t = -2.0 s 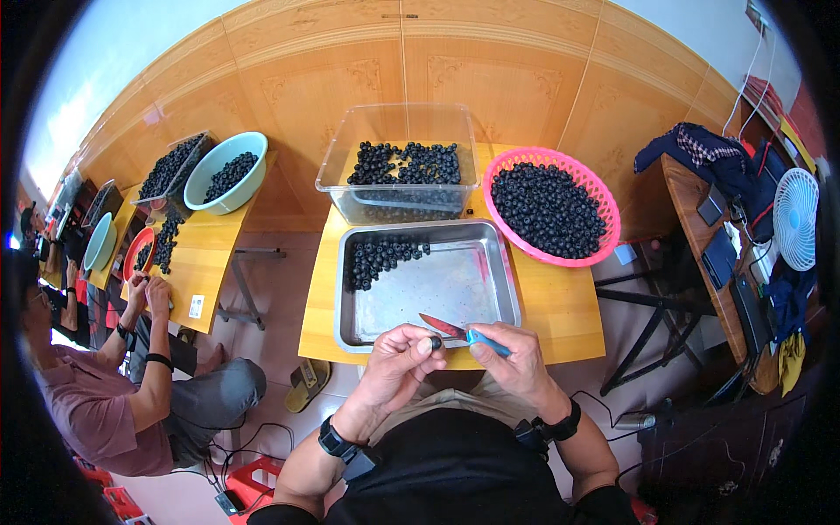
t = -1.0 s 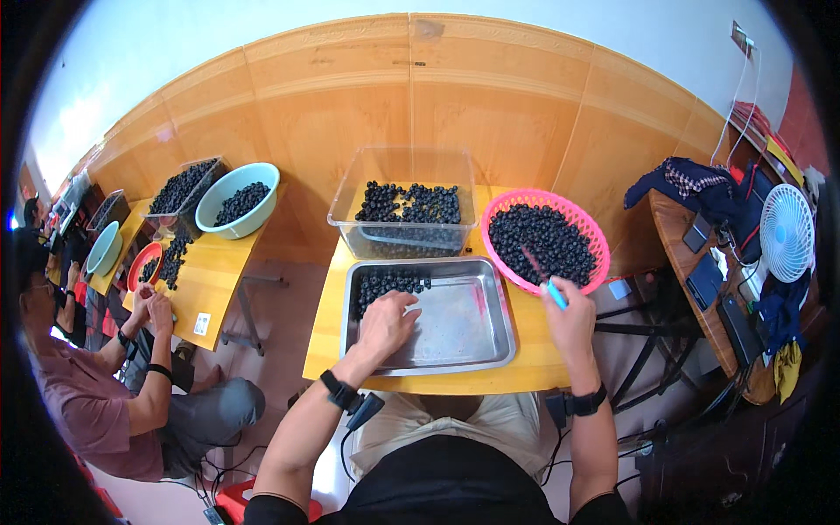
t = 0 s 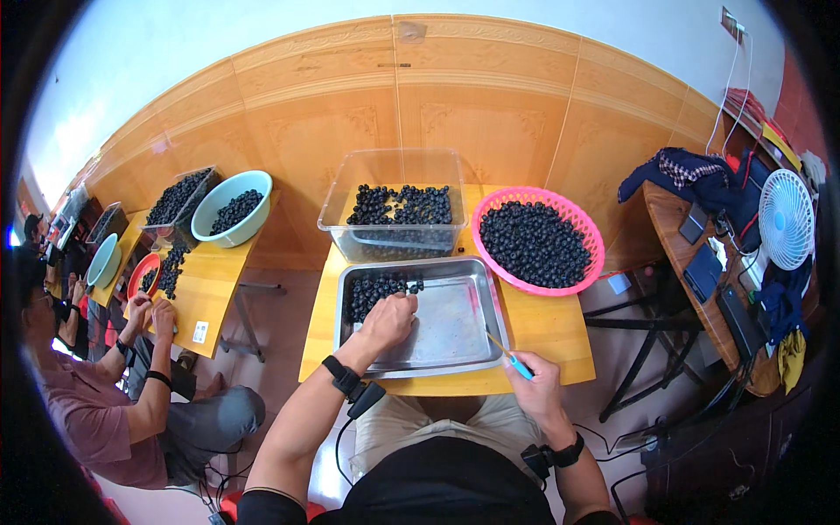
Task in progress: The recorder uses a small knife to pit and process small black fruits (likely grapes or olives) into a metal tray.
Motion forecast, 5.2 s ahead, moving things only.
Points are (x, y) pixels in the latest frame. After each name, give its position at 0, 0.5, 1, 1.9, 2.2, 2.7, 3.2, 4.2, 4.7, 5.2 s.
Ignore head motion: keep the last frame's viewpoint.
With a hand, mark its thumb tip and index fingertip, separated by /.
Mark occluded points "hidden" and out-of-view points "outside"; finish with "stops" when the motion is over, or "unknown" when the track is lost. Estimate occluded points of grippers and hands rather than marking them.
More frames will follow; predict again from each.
small knife with turquoise handle: (511, 358) (475, 336) (463, 329) (447, 366) (445, 367) (458, 351) (448, 364) (532, 353) (511, 357) (484, 352)
small black fruit: hidden (436, 333) (440, 351) (429, 354) (428, 356) (424, 363) hidden hidden hidden hidden
left hand: (411, 316)/(412, 310) (427, 326)/(432, 327) (430, 350)/(436, 346) (417, 360)/(425, 349) (415, 362)/(424, 351) (413, 366)/(420, 360) (431, 370)/(435, 363) (422, 295)/(421, 293) (425, 319)/(430, 313) (430, 334)/(431, 328)
right hand: (505, 363)/(510, 355) (466, 346)/(468, 340) (449, 347)/(444, 346) (450, 374)/(451, 356) (450, 375)/(452, 355) (457, 363)/(458, 344) (452, 370)/(450, 346) (524, 358)/(532, 343) (503, 363)/(508, 353) (479, 361)/(482, 353)

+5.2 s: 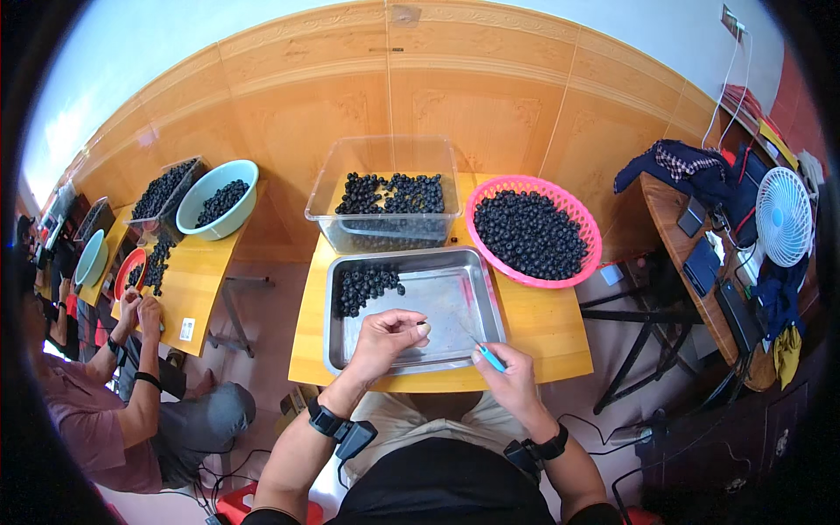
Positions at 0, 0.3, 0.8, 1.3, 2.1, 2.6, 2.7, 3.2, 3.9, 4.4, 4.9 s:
small knife with turquoise handle: (480, 346) (467, 343) (444, 354) (441, 357) (448, 356) (480, 318) (513, 275) (516, 319) (490, 342) (453, 349) (446, 358)
small black fruit: (422, 320) (421, 329) (422, 338) (419, 340) (425, 360) hidden hidden hidden hidden hidden hidden
small black fruit: hidden hidden hidden hidden hidden hidden hidden hidden hidden (418, 334) (422, 354)
left hand: (423, 329)/(425, 322) (413, 332)/(417, 323) (409, 341)/(416, 333) (407, 348)/(416, 337) (413, 360)/(421, 354) (421, 350)/(425, 346) (417, 337)/(418, 335) (398, 294)/(398, 289) (416, 321)/(413, 319) (408, 336)/(414, 327) (409, 352)/(416, 344)
right hand: (475, 357)/(478, 348) (462, 355)/(464, 347) (446, 365)/(449, 348) (444, 370)/(449, 349) (440, 371)/(444, 346) (482, 324)/(486, 304) (513, 288)/(520, 268) (516, 326)/(524, 311) (489, 350)/(493, 339) (453, 361)/(457, 348) (450, 364)/(453, 351)

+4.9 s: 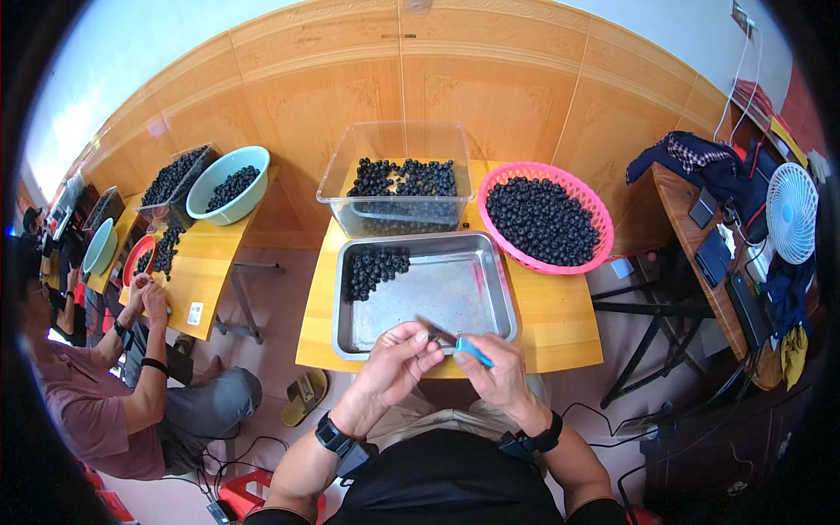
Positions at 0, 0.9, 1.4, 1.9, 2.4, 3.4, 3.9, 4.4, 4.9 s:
small knife with turquoise handle: (457, 343) (452, 353) (472, 331) (439, 366) (560, 228) (400, 394) (416, 361) (400, 353) (455, 327)
small black fruit: (432, 337) (429, 341) (421, 353) hidden hidden hidden hidden hidden hidden
left hand: (419, 335)/(426, 327) (418, 347)/(422, 336) (411, 355)/(419, 348) (430, 361)/(434, 349) (432, 322)/(438, 326) (409, 233)/(410, 238) (450, 257)/(447, 259) (457, 290)/(452, 278) (394, 312)/(391, 311)
right hand: (460, 348)/(463, 335) (453, 365)/(459, 345) (471, 344)/(474, 330) (443, 370)/(440, 344) (557, 244)/(567, 229) (380, 425)/(378, 376) (381, 408)/(380, 381) (370, 397)/(369, 380) (435, 356)/(433, 342)

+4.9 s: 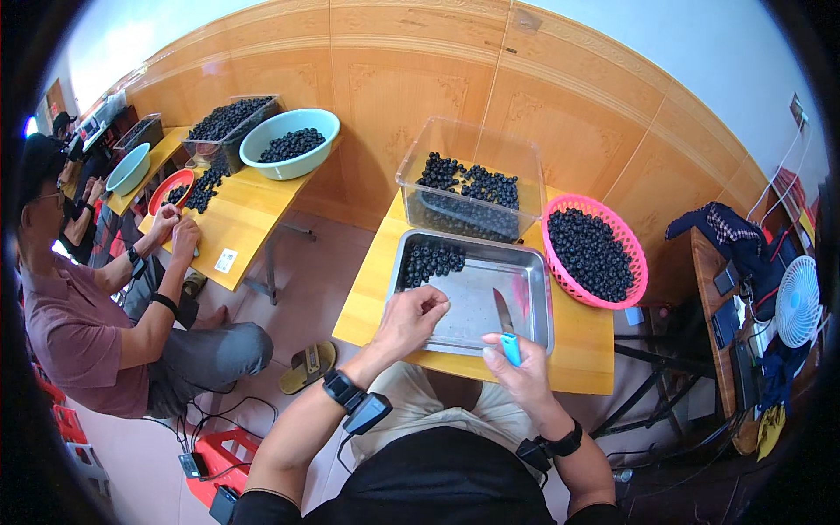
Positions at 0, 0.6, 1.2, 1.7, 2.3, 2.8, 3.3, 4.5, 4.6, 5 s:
small knife with turquoise handle: (507, 332) (545, 331) (545, 327) (542, 327) (533, 334) (530, 334) (532, 331) (497, 319) (496, 321) (493, 329)
left hand: (447, 306)/(442, 304) (432, 305)/(429, 297) (430, 308)/(425, 302) (422, 300)/(417, 289) (418, 293)/(419, 283) (422, 300)/(423, 294) (427, 302)/(424, 293) (462, 310)/(470, 304) (462, 310)/(469, 304) (462, 318)/(471, 310)
right hand: (484, 356)/(481, 342) (539, 340)/(544, 331) (542, 335)/(545, 323) (540, 336)/(540, 324) (535, 342)/(534, 331) (533, 344)/(532, 333) (533, 340)/(532, 330) (501, 331)/(495, 315) (501, 333)/(496, 316) (498, 340)/(497, 321)

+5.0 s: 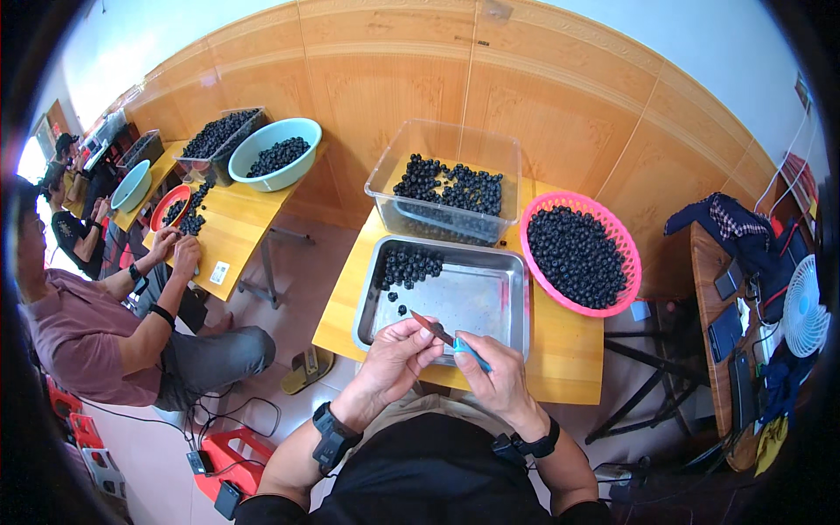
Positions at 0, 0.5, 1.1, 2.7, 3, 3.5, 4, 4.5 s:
small knife with turquoise handle: (454, 343) (453, 341) (451, 351) (536, 315) (503, 333) (492, 341) (480, 342) (470, 348)
small black fruit: (402, 310) (402, 310) (402, 310) (414, 310) (418, 312) (424, 316) (431, 320) (439, 335)
left hand: (423, 330)/(434, 322) (417, 342)/(425, 337) (413, 341)/(418, 335) (413, 316)/(413, 307) (422, 313)/(429, 306) (417, 311)/(421, 303) (423, 322)/(427, 312) (430, 331)/(434, 326)
right hand: (457, 354)/(460, 333) (461, 352)/(464, 331) (456, 364)/(457, 342) (533, 326)/(542, 310) (501, 340)/(507, 328) (488, 349)/(492, 340) (477, 355)/(482, 341) (472, 360)/(477, 344)

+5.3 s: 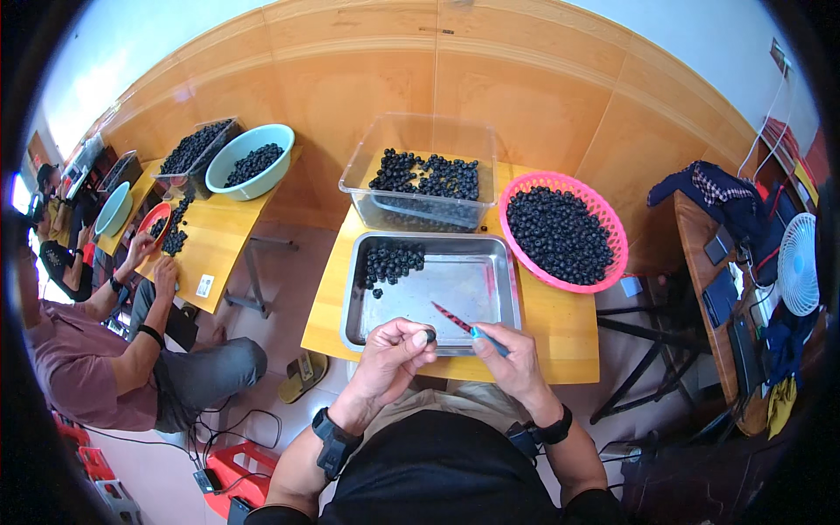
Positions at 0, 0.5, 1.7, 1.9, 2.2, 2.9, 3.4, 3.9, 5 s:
small knife with turquoise handle: (472, 331) (465, 337) (545, 281) (523, 301) (489, 321) (465, 319) (451, 340) (449, 346) (538, 269)
small black fruit: (377, 293) (377, 293) hidden hidden hidden (448, 340) (442, 338) (435, 336) hidden
left hand: (420, 336)/(424, 331) (425, 341)/(430, 336) (382, 299)/(384, 297) (403, 310)/(404, 302) (429, 317)/(428, 315) (437, 336)/(446, 331) (427, 333)/(436, 326) (423, 338)/(432, 332) (438, 336)/(437, 333)
right hand: (476, 340)/(475, 326) (466, 352)/(467, 334) (540, 291)/(549, 279) (523, 313)/(529, 300) (482, 330)/(486, 319) (456, 330)/(452, 335) (455, 351)/(457, 332) (454, 357)/(457, 337) (532, 283)/(545, 268)

